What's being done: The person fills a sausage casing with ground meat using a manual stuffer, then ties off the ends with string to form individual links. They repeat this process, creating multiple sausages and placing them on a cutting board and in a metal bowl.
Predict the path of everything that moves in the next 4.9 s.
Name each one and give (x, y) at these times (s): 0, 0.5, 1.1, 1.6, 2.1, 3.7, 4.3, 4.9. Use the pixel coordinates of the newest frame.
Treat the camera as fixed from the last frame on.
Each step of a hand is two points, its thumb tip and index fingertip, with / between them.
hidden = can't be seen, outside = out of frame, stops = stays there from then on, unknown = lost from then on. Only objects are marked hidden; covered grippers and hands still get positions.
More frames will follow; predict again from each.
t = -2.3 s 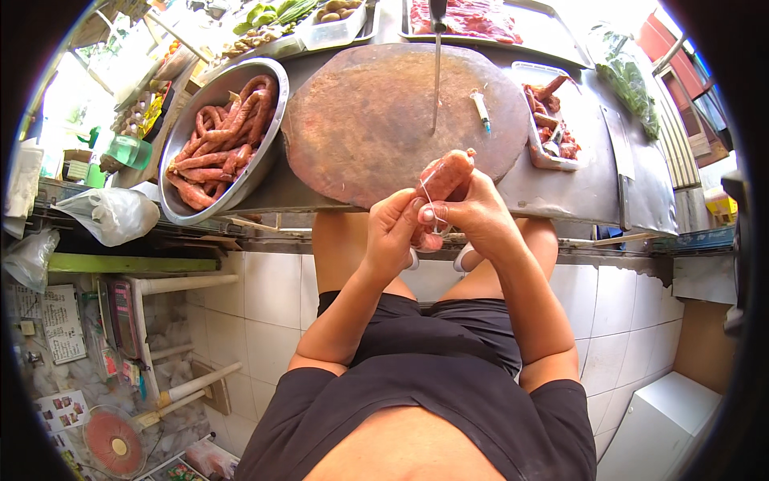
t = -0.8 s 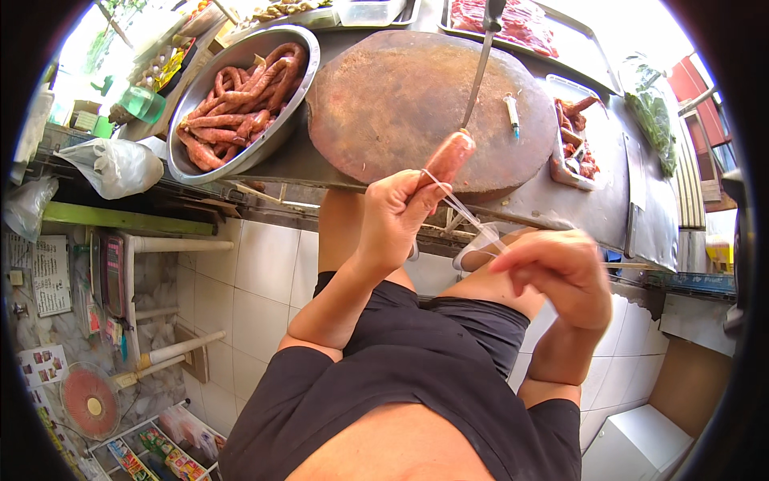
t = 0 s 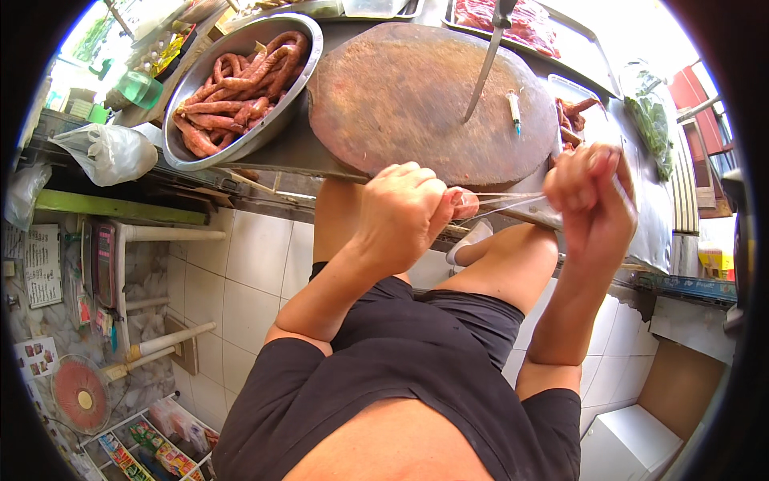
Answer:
pink sausage link: (454, 202) (439, 203) (418, 172) (413, 166) (451, 138) (406, 113) stops
thin white string: (511, 198) (511, 195) (516, 179) (524, 163) (515, 195) (487, 170) (517, 101) (501, 115)
left hand: (455, 194)/(438, 205) (431, 171)/(433, 193) (417, 149)/(422, 182) (411, 142)/(414, 171) (498, 128)/(485, 136) (482, 134)/(484, 122) (469, 87)/(470, 85) (345, 52)/(338, 52)
right hand: (613, 156)/(597, 166) (612, 135)/(601, 143) (597, 149)/(587, 152) (608, 154)/(599, 157) (496, 146)/(503, 103) (509, 113)/(483, 104) (535, 111)/(531, 106) (545, 134)/(545, 130)

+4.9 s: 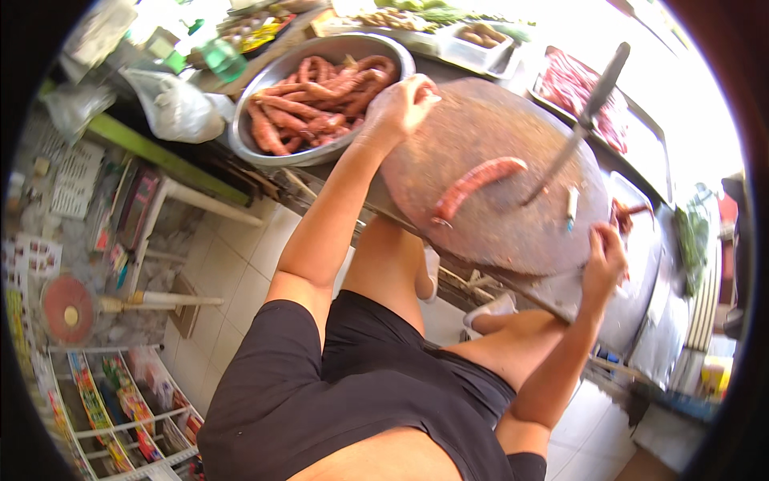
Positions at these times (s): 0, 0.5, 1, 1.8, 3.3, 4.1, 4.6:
thin white string: (561, 211) (539, 226) (511, 243) (522, 293) (508, 258) (518, 307) (537, 279)
left hand: (434, 100)/(426, 96) (485, 239)/(490, 216) (512, 248)/(532, 255) (517, 288)/(506, 304) (517, 297)/(522, 264) (501, 206)/(486, 185) (493, 176)/(491, 157)
right hand: (594, 234)/(594, 230) (526, 247)/(523, 239) (539, 259)/(543, 235) (530, 270)/(535, 273) (527, 264)/(529, 269) (504, 315)/(502, 295) (522, 273)/(541, 234)

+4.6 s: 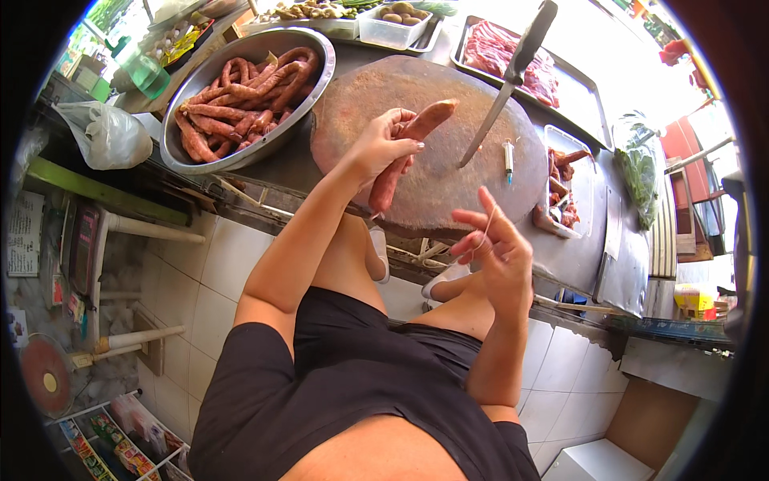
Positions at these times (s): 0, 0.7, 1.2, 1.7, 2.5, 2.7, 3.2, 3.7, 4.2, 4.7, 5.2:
pink sausage link: (402, 147) (455, 200) (458, 207) (439, 211) (429, 238) (427, 248) (402, 162) (434, 174) (428, 177) (410, 187) (390, 180)
thin white string: (485, 233) (460, 208) (431, 228) (439, 209) (419, 205) (414, 204) (400, 201) (424, 214) (420, 210) (409, 201) (447, 169)
left hand: (423, 143)/(420, 126) (462, 202)/(463, 151) (447, 203)/(468, 173) (453, 232)/(461, 210) (443, 265)/(440, 239) (436, 274)/(432, 252) (410, 157)/(415, 166) (427, 154)/(446, 175) (437, 138)/(456, 169) (440, 149)/(445, 160) (418, 139)/(429, 149)
right hand: (469, 229)/(481, 190) (458, 208)/(465, 182) (463, 217)/(472, 189) (470, 228)/(463, 184) (445, 252)/(446, 248) (444, 266)/(441, 277) (641, 211)/(626, 215) (483, 171)/(477, 151) (460, 148)/(461, 143) (436, 189)/(427, 166) (458, 205)/(444, 198)

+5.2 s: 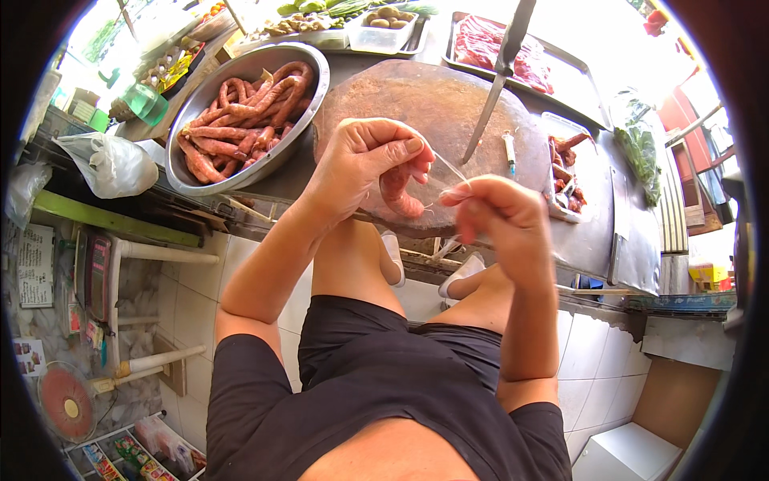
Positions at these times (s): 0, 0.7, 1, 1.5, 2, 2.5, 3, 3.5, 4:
pink sausage link: (394, 183) (420, 194) (420, 195) (416, 177) (415, 175) stops
thin white string: (448, 166) (494, 161) (494, 196) (505, 156) (484, 136) (478, 207) (457, 207) (470, 221) (465, 237)
left hand: (417, 140)/(429, 149) (429, 134)/(438, 162) (429, 118)/(439, 152) (442, 115)/(439, 143) (451, 115)/(447, 111) (465, 201)/(473, 226) (450, 204)/(476, 200) (452, 203)/(463, 238) (476, 242)/(480, 225)
right hand: (463, 200)/(449, 195) (592, 143)/(590, 138) (574, 126)/(568, 113) (577, 140)/(569, 132) (513, 144)/(515, 146) (494, 192)/(489, 194) (456, 220)/(458, 205) (477, 213)/(474, 213) (467, 240)/(474, 236)

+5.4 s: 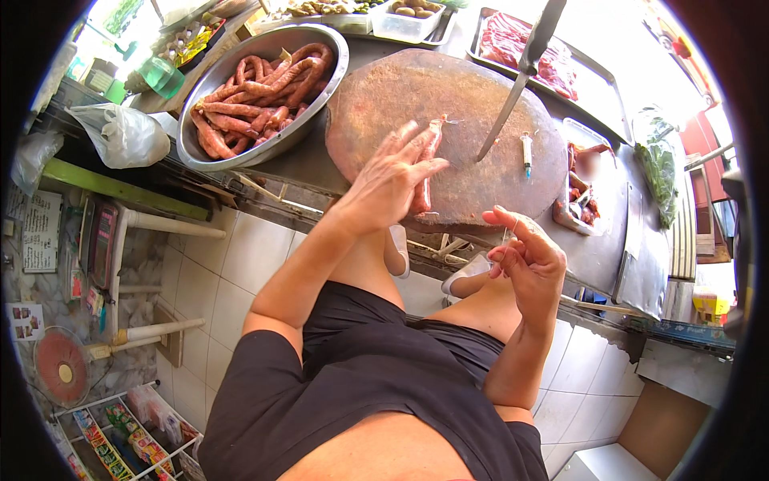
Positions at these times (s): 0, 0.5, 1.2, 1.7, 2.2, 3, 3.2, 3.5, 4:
pink sausage link: (424, 166) (421, 177) (438, 242) (451, 245) (459, 238) (456, 245) (469, 246) (472, 221) (460, 209)
thin white string: (506, 237) (513, 223) (469, 236) (476, 241) (477, 236) (464, 247) (494, 254) (480, 216) (453, 227)
left hand: (422, 176)/(435, 163) (425, 158)/(433, 178) (448, 237)/(454, 256) (462, 234)/(445, 257) (458, 220)/(444, 243) (453, 245)/(437, 246) (463, 252)/(457, 254) (464, 226)/(472, 235) (450, 215)/(450, 221)
right hand: (500, 241)/(498, 209) (489, 227)/(512, 175) (469, 253)/(451, 214) (463, 253)/(461, 219) (465, 245)/(470, 213) (458, 252)/(460, 238) (486, 229)/(475, 226) (467, 235)/(475, 203) (460, 247)/(451, 231)

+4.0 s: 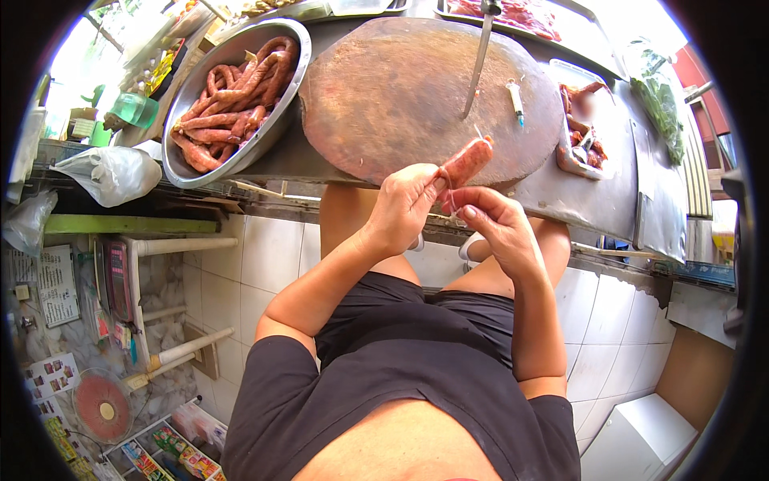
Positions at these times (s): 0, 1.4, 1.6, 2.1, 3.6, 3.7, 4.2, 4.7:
pink sausage link: (452, 172) (445, 187) (438, 170) (418, 160) (448, 165) (460, 152) (468, 89) hidden
thin white string: (449, 192) (530, 177) (495, 183) (506, 165) hidden hidden (493, 168) (490, 157)
left hand: (443, 180)/(445, 187) (438, 187)/(431, 188) (429, 166)/(434, 164) (407, 136)/(407, 153) (446, 167)/(451, 171) (455, 155)/(456, 152) (470, 98)/(461, 95) (468, 87)/(471, 86)
right hand: (460, 212)/(449, 197) (613, 121)/(603, 116) (596, 116)/(584, 112) (608, 145)/(596, 140) (455, 181)/(445, 144) (465, 167)/(458, 135) (496, 109)/(494, 90) (489, 100)/(487, 83)

